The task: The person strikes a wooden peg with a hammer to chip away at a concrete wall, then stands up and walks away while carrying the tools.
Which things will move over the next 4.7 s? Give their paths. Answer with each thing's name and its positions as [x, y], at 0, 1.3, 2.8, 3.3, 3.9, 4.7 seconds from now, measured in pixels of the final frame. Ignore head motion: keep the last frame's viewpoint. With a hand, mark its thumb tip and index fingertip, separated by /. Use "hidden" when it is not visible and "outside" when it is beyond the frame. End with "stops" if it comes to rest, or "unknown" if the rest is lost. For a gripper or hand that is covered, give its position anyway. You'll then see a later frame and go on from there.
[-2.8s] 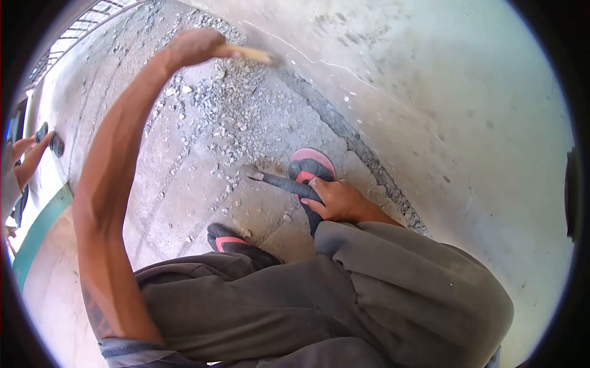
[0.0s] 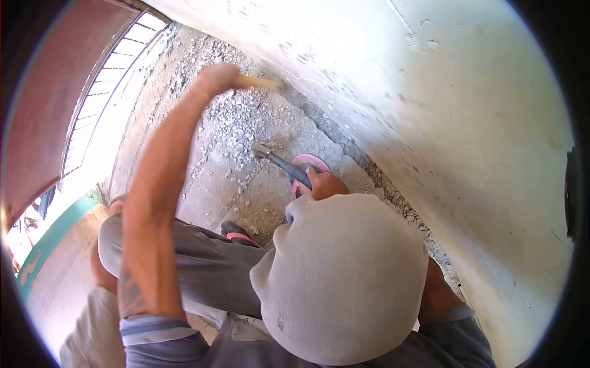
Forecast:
wooden peg: [254, 82] [179, 69] outside hidden hidden hidden
claw hammer: [284, 165] [273, 159] outside hidden hidden outside
left hand: [249, 91]/[232, 87] [178, 69]/[157, 79] outside unknown
right hand: [300, 187]/[312, 177] [299, 186]/[309, 179] outside unknown

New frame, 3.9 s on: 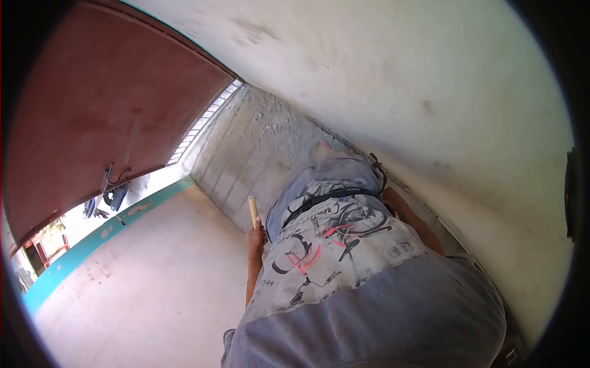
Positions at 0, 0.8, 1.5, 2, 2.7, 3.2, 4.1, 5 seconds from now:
wooden peg: [254, 213] [219, 185] [232, 143] [214, 135] [194, 155] [196, 142] [194, 133] [186, 125]
claw hammer: hidden [344, 223] [343, 185] [328, 171] [214, 32] [245, 27] [301, 51] [336, 62]
left hand: [260, 217]/[262, 228] [222, 189]/[219, 200] [232, 149]/[224, 157] [213, 141]/[207, 149] [194, 160]/[191, 169] [195, 149]/[192, 158] [194, 139]/[191, 148] [186, 131]/[183, 141]
right hand: [376, 193]/[378, 201] [333, 236]/[333, 239] [336, 186]/[337, 194] [321, 191]/[332, 192] outside outside [335, 7]/outside [381, 24]/[384, 14]

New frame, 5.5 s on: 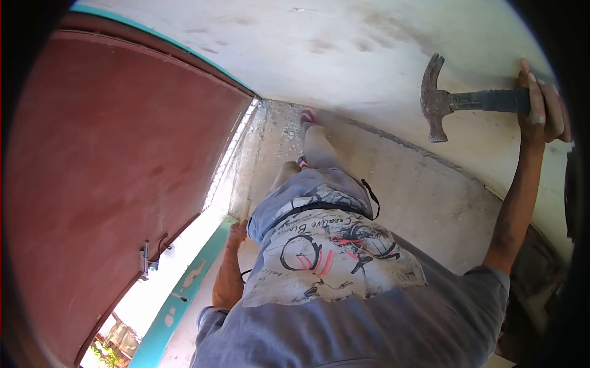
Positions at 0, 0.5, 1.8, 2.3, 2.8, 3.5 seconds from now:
wooden peg: [245, 212] [237, 168] hidden hidden [208, 170] [216, 156]
claw hammer: [472, 100] [471, 101] hidden hidden [335, 68] [340, 49]
left hand: [246, 219]/[246, 228] [240, 178]/[239, 190] unknown

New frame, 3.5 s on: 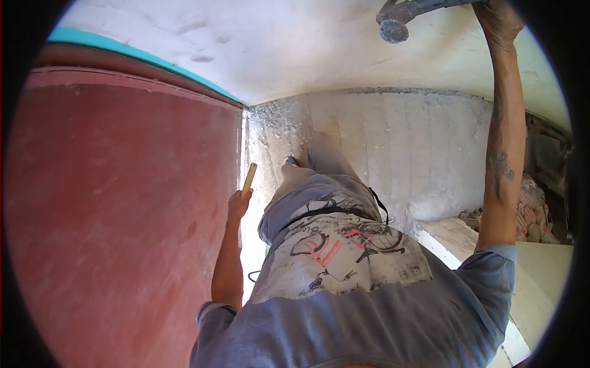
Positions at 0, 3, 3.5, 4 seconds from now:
wooden peg: [248, 180] hidden hidden [279, 213]
claw hammer: [419, 8] hidden hidden [416, 66]

